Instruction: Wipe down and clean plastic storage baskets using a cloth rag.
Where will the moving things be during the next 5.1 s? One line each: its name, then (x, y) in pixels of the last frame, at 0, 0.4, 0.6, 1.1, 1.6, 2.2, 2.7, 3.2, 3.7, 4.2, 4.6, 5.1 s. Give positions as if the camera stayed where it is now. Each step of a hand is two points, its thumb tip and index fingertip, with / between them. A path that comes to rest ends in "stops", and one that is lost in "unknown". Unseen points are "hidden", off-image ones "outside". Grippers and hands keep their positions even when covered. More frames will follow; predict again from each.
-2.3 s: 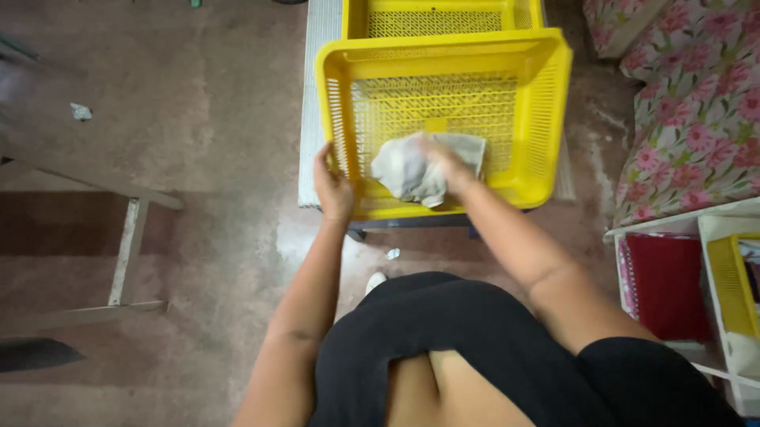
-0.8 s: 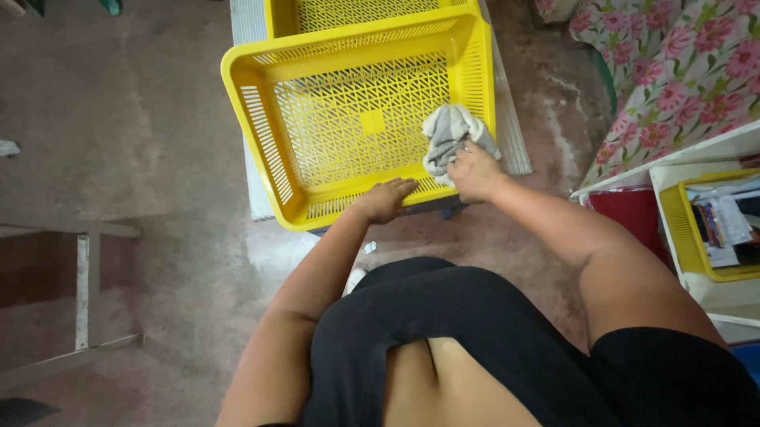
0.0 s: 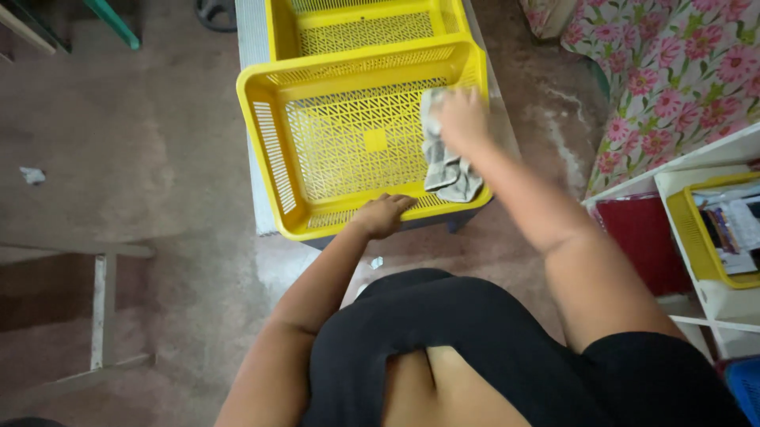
large yellow perforated plastic basket: (368, 134) (379, 128) (377, 125) (385, 121) (392, 120) (391, 117) (393, 114) (391, 112) (394, 99) (390, 91) (390, 97) (388, 102)
gray and white striped cloth rag: (449, 152) (409, 123) (452, 95) (429, 62) (355, 96) (318, 90) (320, 101) (334, 140) (363, 101) (354, 129) (364, 136) (359, 143)
left hand: (398, 219)/(414, 202) (398, 196)/(384, 183) (338, 167)/(335, 146) (365, 194)/(349, 155) (365, 191)/(350, 160) (366, 189)/(349, 163) (370, 184)/(354, 160) (352, 179)/(336, 164) (318, 161)/(318, 147) (290, 158)/(280, 143) (298, 174)/(289, 158) (296, 177)/(293, 169)
right hand: (441, 123)/(436, 108) (416, 101)/(426, 109) (483, 46)/(508, 37) (379, 41)/(383, 18) (337, 50)/(335, 30) (288, 118)/(253, 110) (294, 120)/(262, 113) (303, 193)/(293, 192) (335, 116)/(320, 94) (322, 199)/(324, 196) (391, 197)/(377, 186) (325, 202)/(321, 199)

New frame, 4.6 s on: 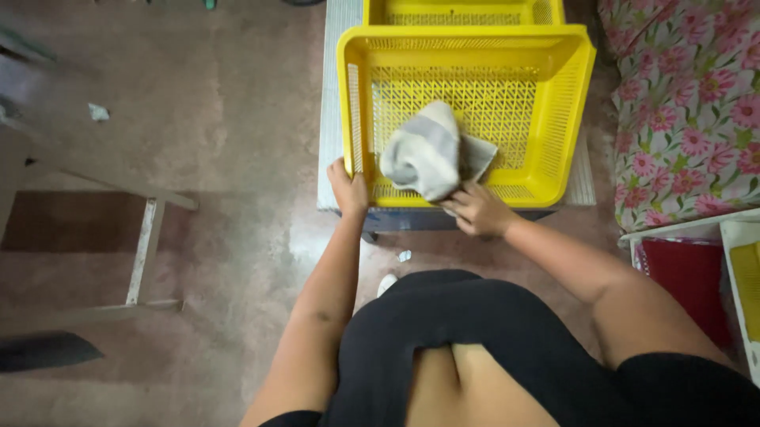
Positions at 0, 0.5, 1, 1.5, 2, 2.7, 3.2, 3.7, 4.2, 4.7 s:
large yellow perforated plastic basket: (461, 116) (457, 120) (455, 125) (451, 124) (416, 122) (404, 121) (402, 125) (403, 125) (399, 123) (408, 124)
gray and white striped cloth rag: (430, 152) (425, 159) (493, 173) (457, 164) (484, 172) (483, 120) (479, 154) (478, 113) (470, 149) (478, 158)
left hand: (355, 178)/(349, 162) (352, 181)/(350, 172) (354, 183)/(350, 175) (351, 184)/(347, 174) (384, 193)/(384, 186) (439, 209)/(463, 192) (433, 214)/(457, 199) (439, 207)/(459, 192) (442, 206)/(459, 197) (444, 206)/(463, 199)
right hand: (446, 217)/(434, 204) (381, 213)/(377, 208) (505, 222)/(506, 213) (459, 219)/(458, 213) (507, 216)/(509, 213) (534, 130)/(530, 128) (538, 161)/(532, 155) (528, 91)/(530, 95) (528, 160)/(527, 159) (508, 205)/(512, 187)

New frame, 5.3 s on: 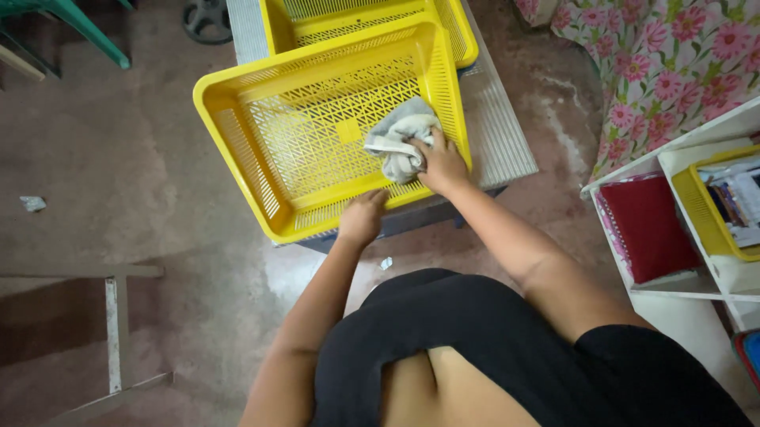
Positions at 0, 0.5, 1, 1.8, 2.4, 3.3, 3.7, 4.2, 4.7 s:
large yellow perforated plastic basket: (338, 128) (366, 158) (387, 174) (364, 137) (359, 112) (360, 107) (365, 107) (354, 110) (351, 112)
gray and white striped cloth rag: (401, 139) (423, 176) (446, 162) outside (431, 61) (429, 91) (492, 69) (438, 79) (413, 80)
left hand: (379, 207)/(386, 194) (349, 249)/(357, 244) (366, 245)/(370, 243) (312, 98)/(318, 86) (336, 67)/(323, 62) (333, 84)/(324, 78) (344, 83)/(335, 77) (319, 65)/(321, 63) (302, 82)/(314, 53)
right hand: (418, 176)/(413, 142) (438, 207)/(438, 179) (464, 181)/(479, 151) (494, 26)/outside (492, 20)/outside (359, 71)/(341, 47) (444, 21)/outside (395, 101)/(383, 79) (322, 101)/(321, 88)

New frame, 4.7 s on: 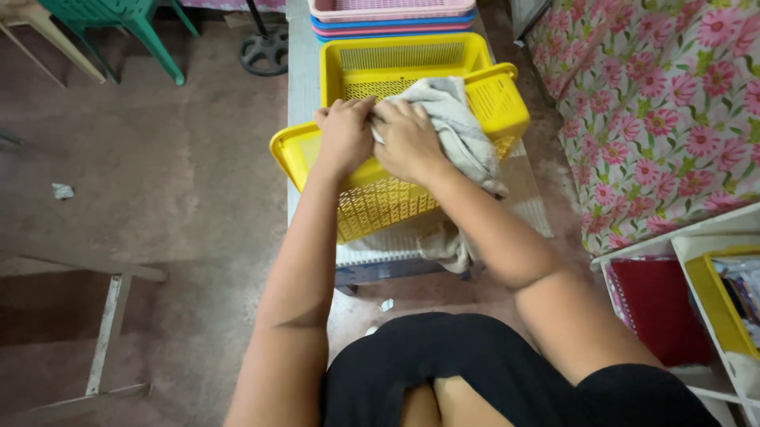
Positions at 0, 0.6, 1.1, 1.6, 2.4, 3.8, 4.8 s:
large yellow perforated plastic basket: (398, 154) (397, 155) (395, 150) (394, 144) (379, 140) (384, 146) (397, 126)
gray and white striped cloth rag: (457, 136) (487, 128) (478, 128) (455, 131) (475, 229) (490, 216) (521, 110)
left hand: (362, 123)/(377, 102) (359, 127)/(377, 104) (352, 124)/(373, 98) (360, 115)/(375, 96) (412, 102)/(406, 81) (480, 153)/(479, 64) (425, 130)/(386, 42)
right hand: (377, 141)/(377, 131) (409, 125)/(414, 108) (408, 121)/(397, 104) (366, 128)/(367, 126) (475, 102)/(477, 84) (514, 90)/(512, 71) (430, 66)/(430, 36)

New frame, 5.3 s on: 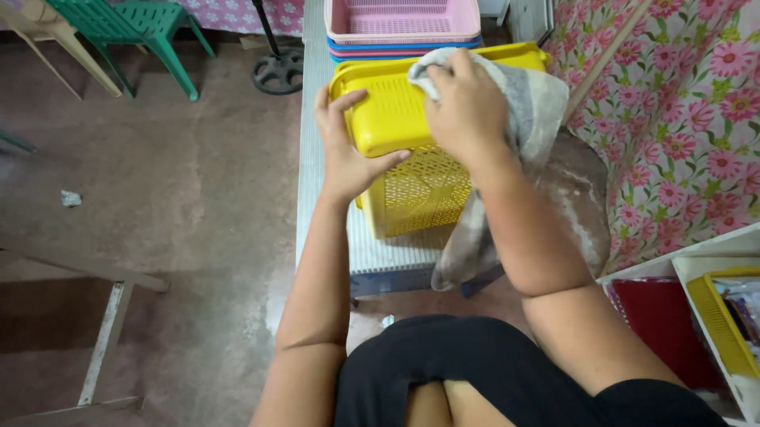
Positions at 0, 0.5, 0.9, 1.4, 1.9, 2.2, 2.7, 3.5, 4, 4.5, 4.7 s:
large yellow perforated plastic basket: (427, 136) (428, 135) (445, 133) (436, 139) (446, 140) (448, 139) (448, 133) (453, 129) (423, 120) (471, 143) (469, 155)
gray and white striped cloth rag: (517, 125) (494, 121) (453, 127) (508, 177) (516, 175) (507, 202) (512, 195) (517, 198) (516, 192) (533, 137) (466, 160)
left hand: (408, 154)/(367, 98) (408, 152)/(349, 93) (406, 144)/(326, 79) (413, 158)/(364, 64) (455, 149)/(431, 53) (454, 155)/(437, 56) (454, 153)/(432, 76) (457, 158)/(439, 90) (497, 134)/(504, 21) (429, 166)/(376, 74) (409, 180)/(364, 86)
right hand: (434, 94)/(432, 72) (399, 91)/(407, 89) (342, 115)/(352, 107) (471, 83)/(464, 68) (490, 79)/(496, 57) (494, 74)/(499, 57) (518, 60)/(527, 46) (550, 63)/(548, 42) (530, 58)/(527, 37) (446, 102)/(438, 86) (392, 129)/(390, 127)

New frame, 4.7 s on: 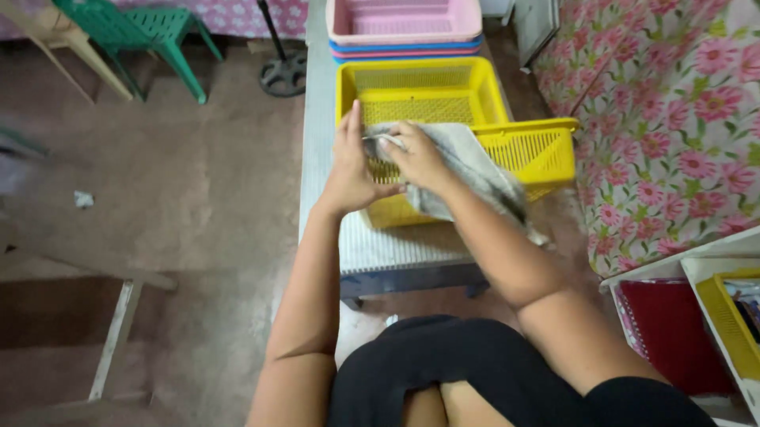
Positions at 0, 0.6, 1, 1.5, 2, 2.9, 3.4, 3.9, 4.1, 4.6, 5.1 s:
large yellow perforated plastic basket: (465, 168) (462, 170) (460, 167) (454, 154) (449, 148) (449, 145) (453, 143) (449, 145) (448, 142) (449, 141) (415, 161)
gray and white striped cloth rag: (463, 172) (403, 181) (427, 174) (471, 168) (469, 160) (495, 165) (513, 161) (494, 166) (520, 181) (495, 163) (520, 203)
left hand: (406, 194)/(358, 101) (400, 182)/(339, 116) (400, 174)/(351, 120) (410, 167)/(363, 98) (408, 171)/(363, 99) (409, 168)/(364, 95) (424, 170)/(376, 91) (449, 167)/(422, 92) (453, 169)/(423, 95) (447, 169)/(422, 98) (398, 181)/(377, 105)
right hand: (388, 141)/(387, 139) (391, 96)/(367, 108) (482, 76)/(465, 66) (400, 142)/(395, 117) (408, 130)/(395, 108) (446, 119)/(436, 105) (469, 119)/(470, 101) (441, 122)/(435, 107) (481, 114)/(477, 100) (442, 118)/(434, 107) (514, 118)/(510, 103)

